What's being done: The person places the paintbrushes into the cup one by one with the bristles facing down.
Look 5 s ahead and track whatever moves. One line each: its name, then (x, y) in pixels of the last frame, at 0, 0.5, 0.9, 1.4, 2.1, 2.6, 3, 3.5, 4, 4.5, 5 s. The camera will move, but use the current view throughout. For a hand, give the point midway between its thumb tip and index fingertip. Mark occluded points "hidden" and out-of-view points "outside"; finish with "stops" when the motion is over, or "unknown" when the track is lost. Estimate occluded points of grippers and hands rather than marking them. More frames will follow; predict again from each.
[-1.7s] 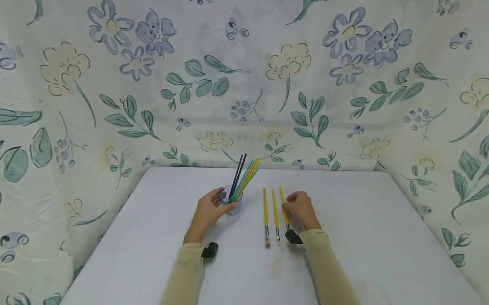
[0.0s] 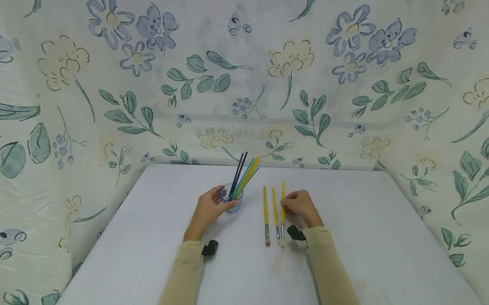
yellow paintbrush with pale bristles: (283, 208) (280, 205) (277, 198) (273, 187) (267, 175) (260, 171) (257, 171) (253, 174) (249, 177) (248, 182) (248, 183)
right hand: (271, 201) (269, 194) (269, 187) (266, 178) (260, 168) (251, 166) (247, 167) (242, 171) (239, 173) (242, 174) (257, 176)

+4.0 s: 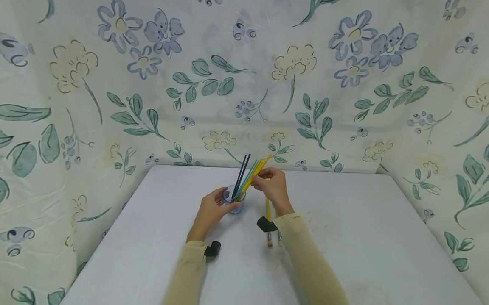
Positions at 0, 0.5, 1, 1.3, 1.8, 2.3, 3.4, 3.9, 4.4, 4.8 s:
right hand: (242, 174) (245, 175) (260, 178) (269, 183) (272, 192) (269, 200) (266, 207) (267, 207) (270, 202) (271, 198)

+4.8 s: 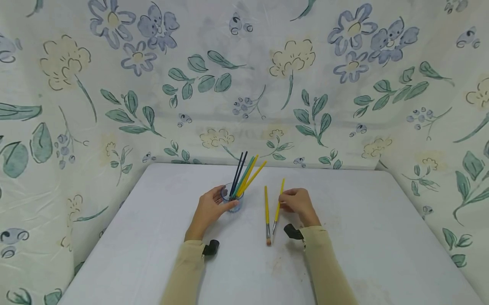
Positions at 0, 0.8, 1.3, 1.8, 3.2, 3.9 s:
yellow paintbrush with small pale tip: (277, 210) (275, 203) (271, 193) (267, 182) (252, 175) (247, 179)
right hand: (269, 196) (268, 189) (265, 181) (261, 173) (243, 169) (244, 176)

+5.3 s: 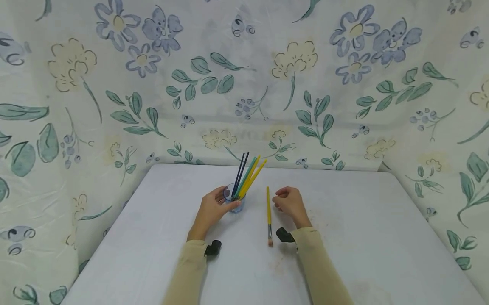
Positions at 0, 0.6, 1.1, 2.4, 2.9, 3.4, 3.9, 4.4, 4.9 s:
yellow paintbrush with brown bristles: (269, 216) (269, 216) (269, 216) (275, 214) (275, 211) (273, 208) (271, 201) (271, 190) (268, 180)
right hand: (262, 195) (260, 200) (257, 204) (262, 203) (264, 200) (264, 195) (263, 191) (263, 181) (261, 173)

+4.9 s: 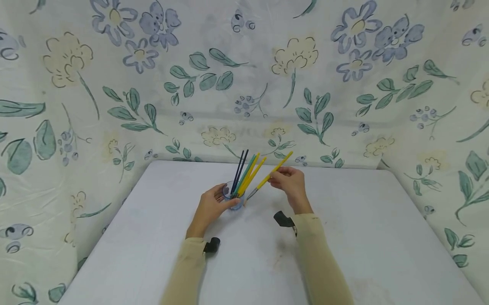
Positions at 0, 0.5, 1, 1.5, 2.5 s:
yellow paintbrush with brown bristles: (267, 178) (265, 172) (262, 168) (255, 171) hidden
right hand: (260, 171) (258, 166) (252, 164) (244, 167) unknown

